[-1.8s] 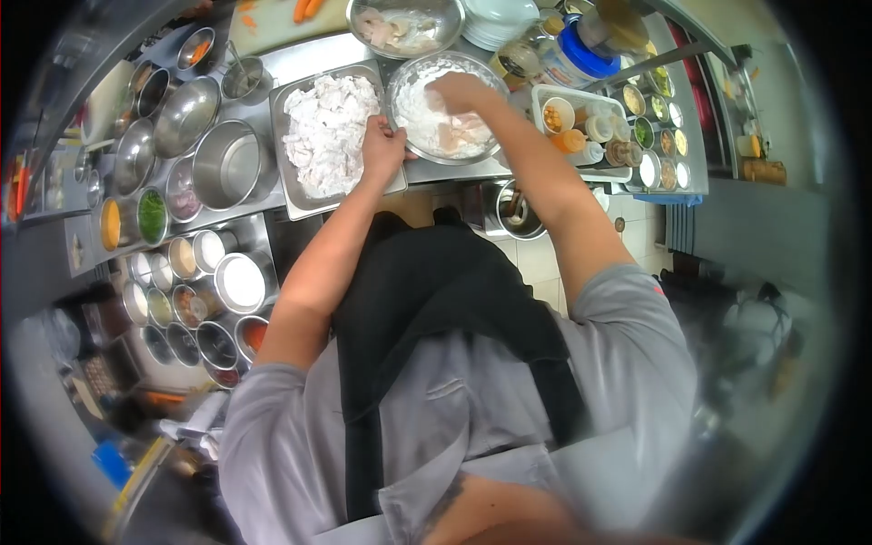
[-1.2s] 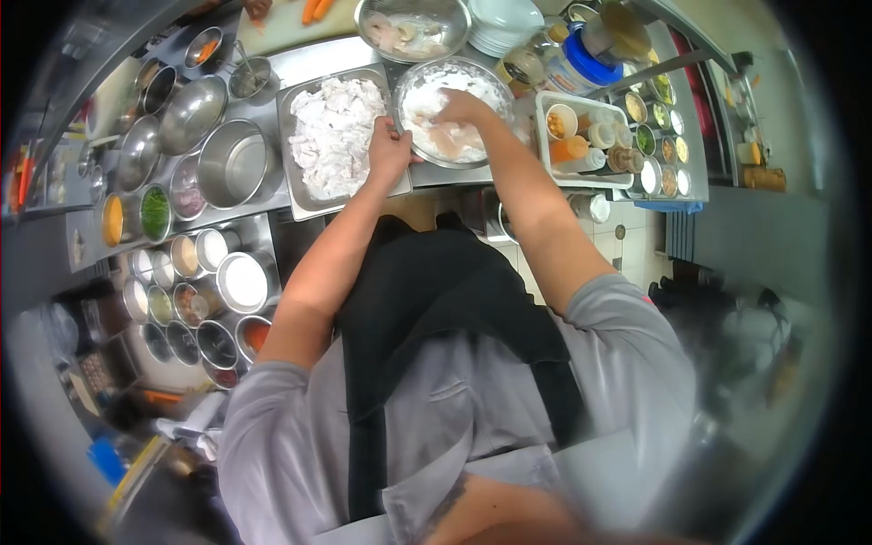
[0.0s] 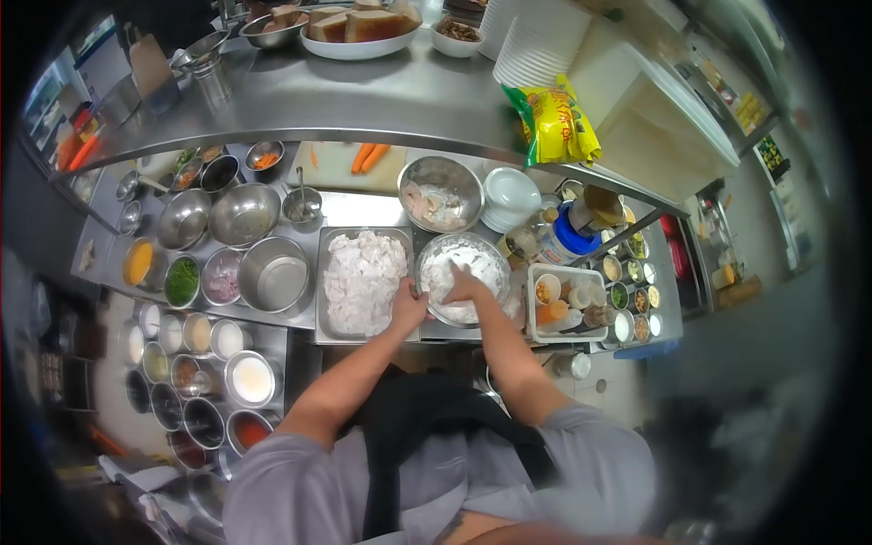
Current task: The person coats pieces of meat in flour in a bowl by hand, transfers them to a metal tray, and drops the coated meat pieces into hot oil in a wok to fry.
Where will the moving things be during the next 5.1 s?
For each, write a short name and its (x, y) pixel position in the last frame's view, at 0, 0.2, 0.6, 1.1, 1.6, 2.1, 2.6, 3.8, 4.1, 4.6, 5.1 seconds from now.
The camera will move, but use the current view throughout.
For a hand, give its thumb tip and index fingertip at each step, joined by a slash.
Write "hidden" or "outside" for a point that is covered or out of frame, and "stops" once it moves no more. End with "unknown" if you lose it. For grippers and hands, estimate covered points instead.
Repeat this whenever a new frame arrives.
right hand: (443, 302)/(452, 259) (445, 302)/(448, 267) (469, 275)/(463, 246) (444, 289)/(439, 266) (468, 274)/(466, 250) (460, 299)/(457, 268) (454, 298)/(436, 270) (466, 278)/(452, 254) (439, 286)/(439, 252) (469, 265)/(453, 246) (457, 300)/(452, 268)

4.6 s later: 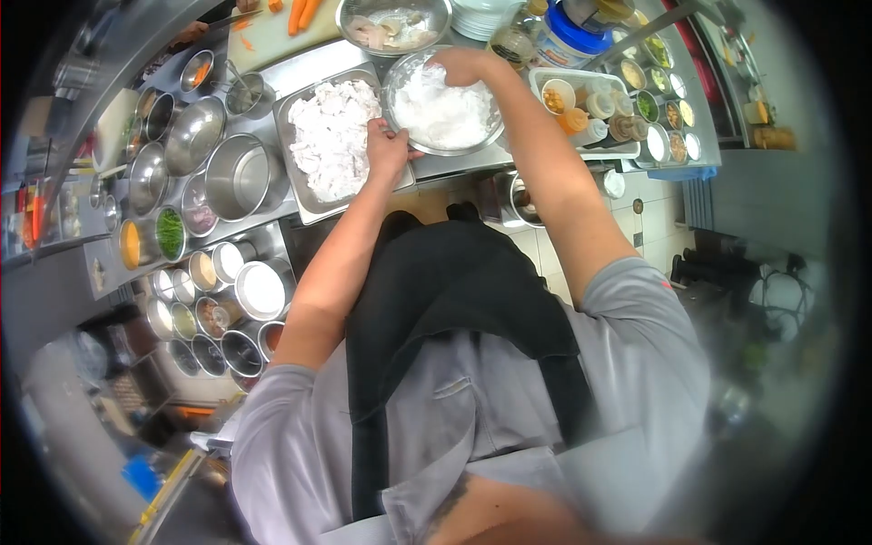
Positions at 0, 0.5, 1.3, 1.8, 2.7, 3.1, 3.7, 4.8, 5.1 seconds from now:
floured meat piece: hidden hidden hidden (417, 109) (357, 99) hidden hidden hidden hidden
floured meat piece: hidden hidden hidden hidden hidden hidden hidden (405, 106) (431, 79)
left hand: (407, 132)/(390, 122) (406, 133)/(389, 122) (405, 129)/(389, 120) (405, 131)/(390, 120) (408, 129)/(396, 130) (405, 134)/(399, 137) stops
right hand: (448, 82)/(423, 66) (448, 126)/(433, 91) (444, 124)/(422, 94) (435, 114)/(405, 98) (379, 97)/(356, 80) (418, 100)/(401, 89) (457, 103)/(443, 88) (414, 117)/(408, 93) (436, 91)/(434, 66)

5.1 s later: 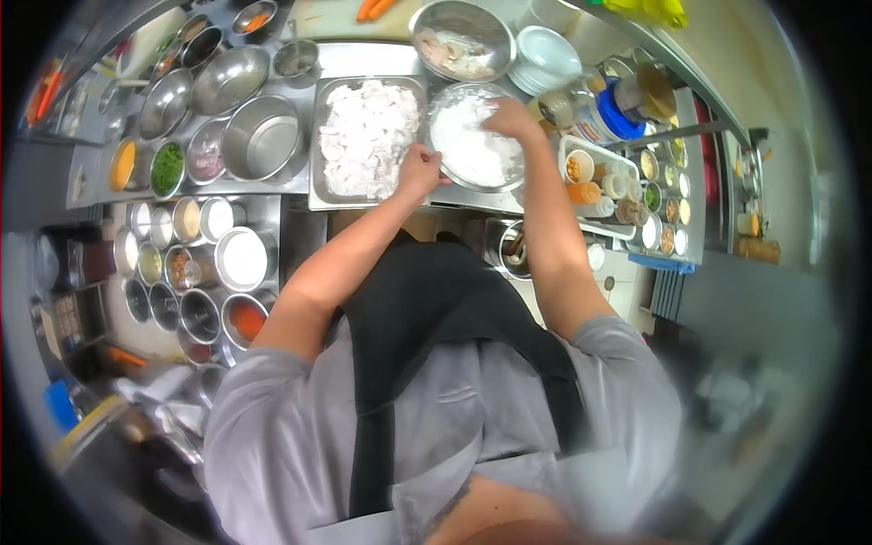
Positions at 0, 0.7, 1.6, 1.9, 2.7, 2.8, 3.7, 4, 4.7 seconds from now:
floured meat piece: (480, 114) (447, 99) hidden hidden hidden hidden hidden hidden hidden
floured meat piece: hidden hidden (469, 136) (490, 146) (501, 128) (509, 123) (396, 106) hidden hidden
right hand: (480, 127)/(484, 104) (451, 113)/(453, 87) (473, 147)/(467, 129) (493, 155)/(487, 140) (505, 137)/(502, 120) (509, 131)/(505, 117) (404, 116)/(404, 89) (471, 136)/(466, 119) (480, 170)/(471, 149)

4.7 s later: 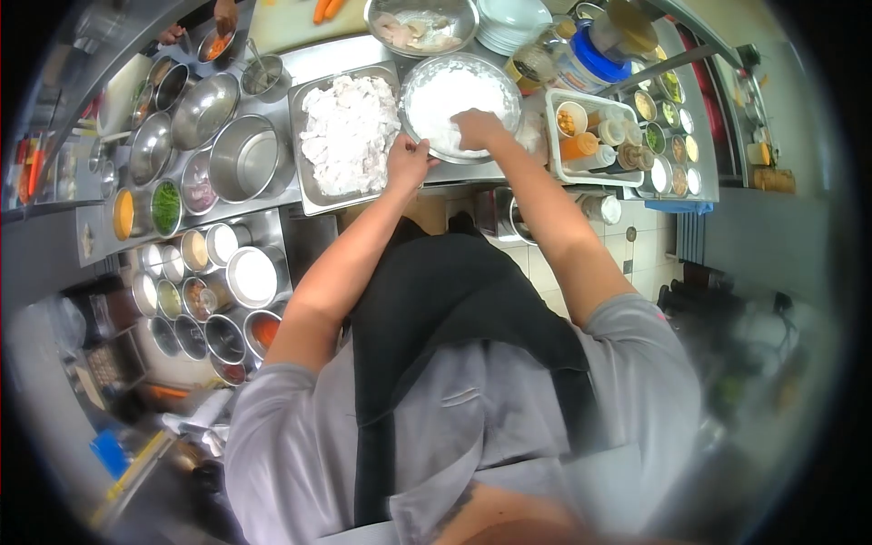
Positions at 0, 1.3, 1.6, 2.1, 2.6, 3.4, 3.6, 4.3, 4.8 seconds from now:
floured meat piece: hidden (459, 107) (465, 92) (467, 95) (463, 106) (472, 110) (472, 110) (456, 97) (451, 92)
right hand: (466, 142)/(454, 122) (469, 112)/(456, 100) (469, 100)/(463, 82) (455, 86)/(450, 82) (472, 110)/(456, 97) (483, 113)/(470, 106) (479, 118)/(469, 106) (458, 105)/(454, 87) (451, 99)/(447, 82)

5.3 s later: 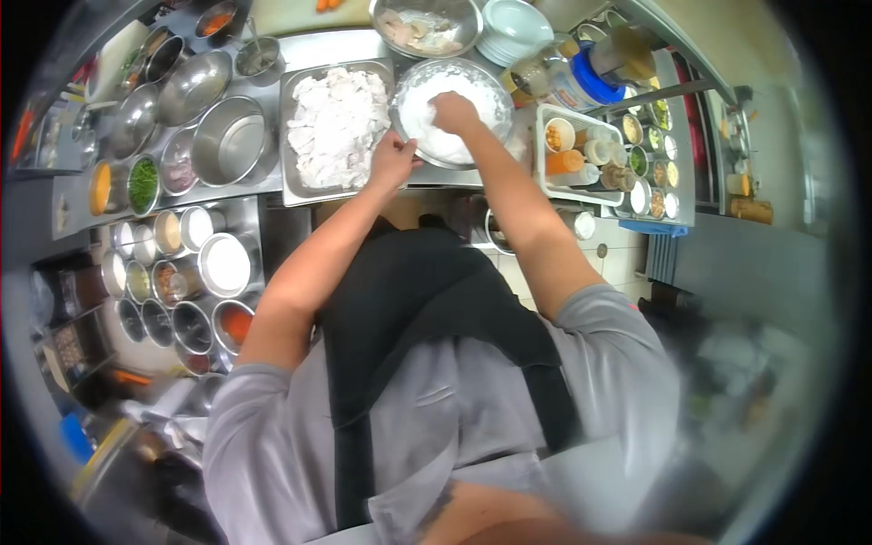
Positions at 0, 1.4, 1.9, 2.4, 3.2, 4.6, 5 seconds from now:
handful of raw meat pieces: hidden (409, 30) (406, 28) (396, 24) (399, 32) (439, 123) (439, 125)
left hand: (414, 142)/(409, 146) (409, 145)/(403, 164) (388, 40)/(378, 39) (384, 42)/(367, 27) (383, 43)/(368, 29) (403, 121)/(393, 105) (404, 121)/(395, 104)
right hand: (437, 117)/(430, 105) (433, 38)/(431, 16) (428, 40)/(429, 24) (412, 42)/(410, 6) (389, 42)/(385, 30) (473, 143)/(466, 110) (469, 114)/(463, 100)

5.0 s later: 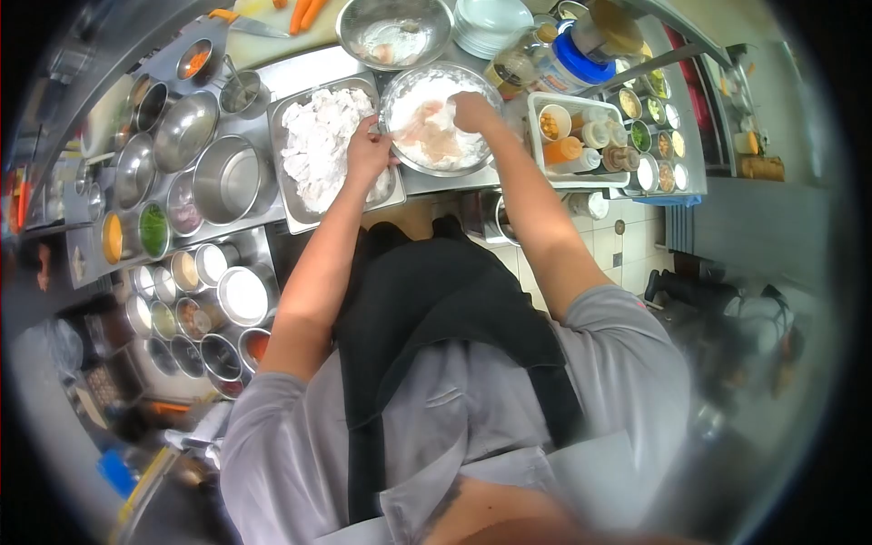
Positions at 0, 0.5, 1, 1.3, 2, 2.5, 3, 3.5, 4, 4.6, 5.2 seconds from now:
right hand: (458, 116)/(451, 102) (417, 140)/(408, 112) (449, 128)/(439, 98) (445, 149)/(431, 115) (448, 109)/(434, 78) (451, 104)/(448, 76) (433, 140)/(416, 102) (449, 123)/(432, 97) (436, 135)/(422, 113) (425, 148)/(413, 119) (458, 151)/(430, 121)

